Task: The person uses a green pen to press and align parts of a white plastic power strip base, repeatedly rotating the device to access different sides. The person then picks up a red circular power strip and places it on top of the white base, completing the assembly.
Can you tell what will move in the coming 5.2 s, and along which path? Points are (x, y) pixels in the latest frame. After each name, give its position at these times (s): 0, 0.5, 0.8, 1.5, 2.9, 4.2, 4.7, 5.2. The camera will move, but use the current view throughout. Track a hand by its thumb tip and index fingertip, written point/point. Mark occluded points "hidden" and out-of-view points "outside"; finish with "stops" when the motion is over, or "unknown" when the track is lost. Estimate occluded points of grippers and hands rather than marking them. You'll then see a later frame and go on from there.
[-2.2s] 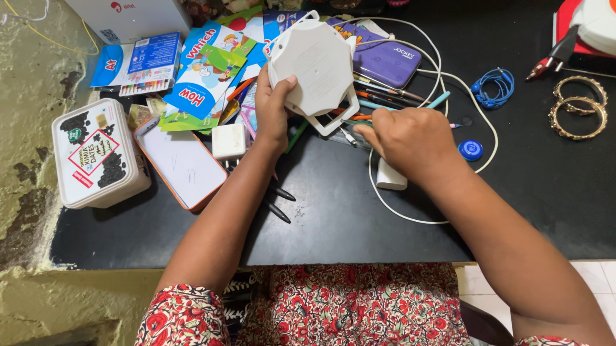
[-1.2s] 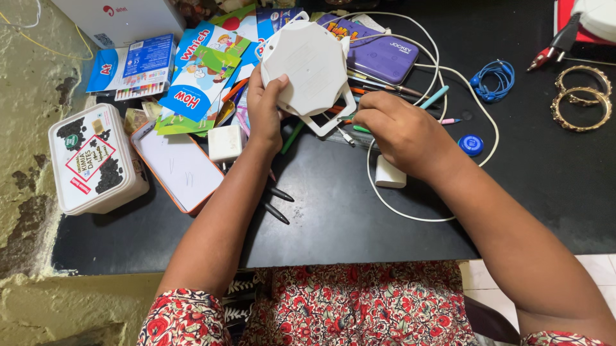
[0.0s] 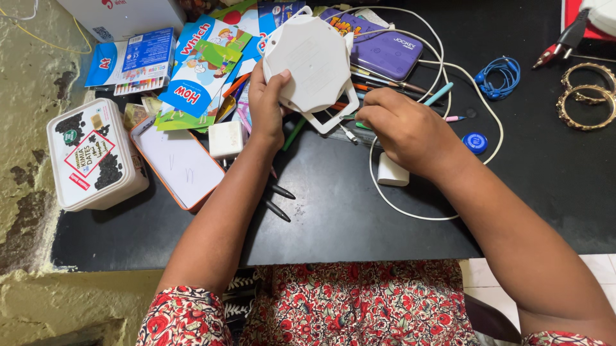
right hand: (375, 125)/(362, 115) (376, 122)/(366, 115) (377, 127)/(367, 122) (355, 122)/(381, 122) (376, 129)/(368, 122) (383, 133)/(367, 118) (376, 140)/(367, 132) (359, 137)/(375, 133)

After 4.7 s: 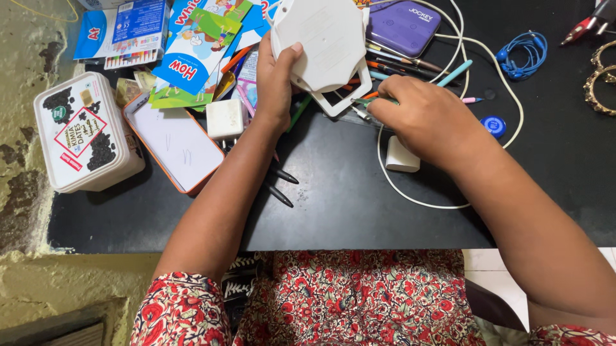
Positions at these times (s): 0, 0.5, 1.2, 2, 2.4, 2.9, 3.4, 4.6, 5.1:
green pen-like screwdriver: (373, 101) (372, 104) (371, 97) (370, 100) (370, 100) (381, 97) (408, 65) (386, 82) (386, 80)
right hand: (390, 119)/(380, 109) (371, 115)/(389, 111) (390, 105)/(382, 96) (393, 113)/(377, 101) (391, 107)/(378, 100) (373, 101)/(384, 90) (408, 60)/(417, 65) (393, 100)/(393, 87) (404, 93)/(400, 83)

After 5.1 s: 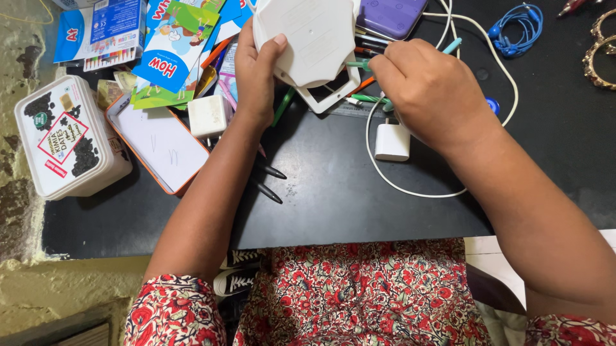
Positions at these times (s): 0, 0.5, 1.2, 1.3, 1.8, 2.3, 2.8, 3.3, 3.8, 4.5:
white and red extension reel: (305, 37) (303, 38) (315, 42) (315, 42) (319, 43) (319, 41) (259, 12) outside (326, 6) outside
green pen-like screwdriver: (369, 65) (369, 55) (335, 94) (335, 93) (338, 93) (336, 94) (359, 56) (376, 70) stops
left hand: (278, 42)/(272, 13) (279, 42)/(267, 17) (297, 51)/(280, 21) (300, 49)/(282, 22) (307, 50)/(281, 22) (306, 50)/(280, 24) (240, 21)/(223, 7) (249, 14)/outside (232, 16)/outside (286, 29)/outside
right hand: (390, 78)/(385, 67) (384, 65)/(377, 55) (338, 109)/(333, 94) (339, 109)/(332, 92) (345, 108)/(335, 91) (341, 106)/(343, 92) (374, 66)/(377, 52) (370, 74)/(366, 14) (393, 65)/(392, 11) (431, 7)/(391, 18)

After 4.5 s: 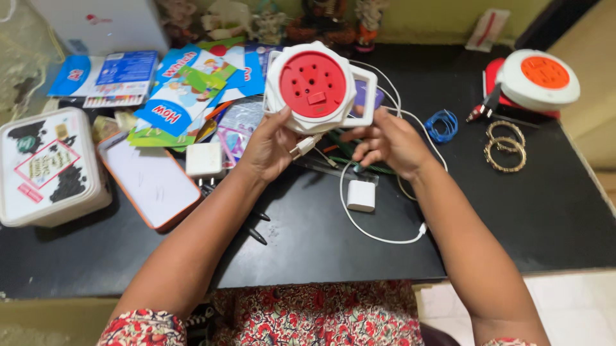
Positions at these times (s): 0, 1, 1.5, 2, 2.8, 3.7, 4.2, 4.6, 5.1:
white and red extension reel: (311, 86) (334, 113) (357, 136) (331, 100) (334, 101) (458, 61) (558, 79) (560, 87) (556, 75)
left hand: (287, 106)/(301, 88) (291, 113)/(320, 111) (291, 109)/(336, 124) (301, 111)/(320, 104) (315, 120)/(319, 98) (315, 125)/(318, 100) (317, 130)/(323, 105) (317, 129)/(327, 108) (318, 130)/(330, 113)
right hand: (382, 108)/(356, 110) (383, 116)/(359, 120) (404, 101)/(384, 98) (411, 98)/(363, 98) (386, 119)/(371, 92) (485, 79)/(473, 80) (550, 89)/(543, 89) (554, 92)/(546, 94) (585, 104)/(545, 91)

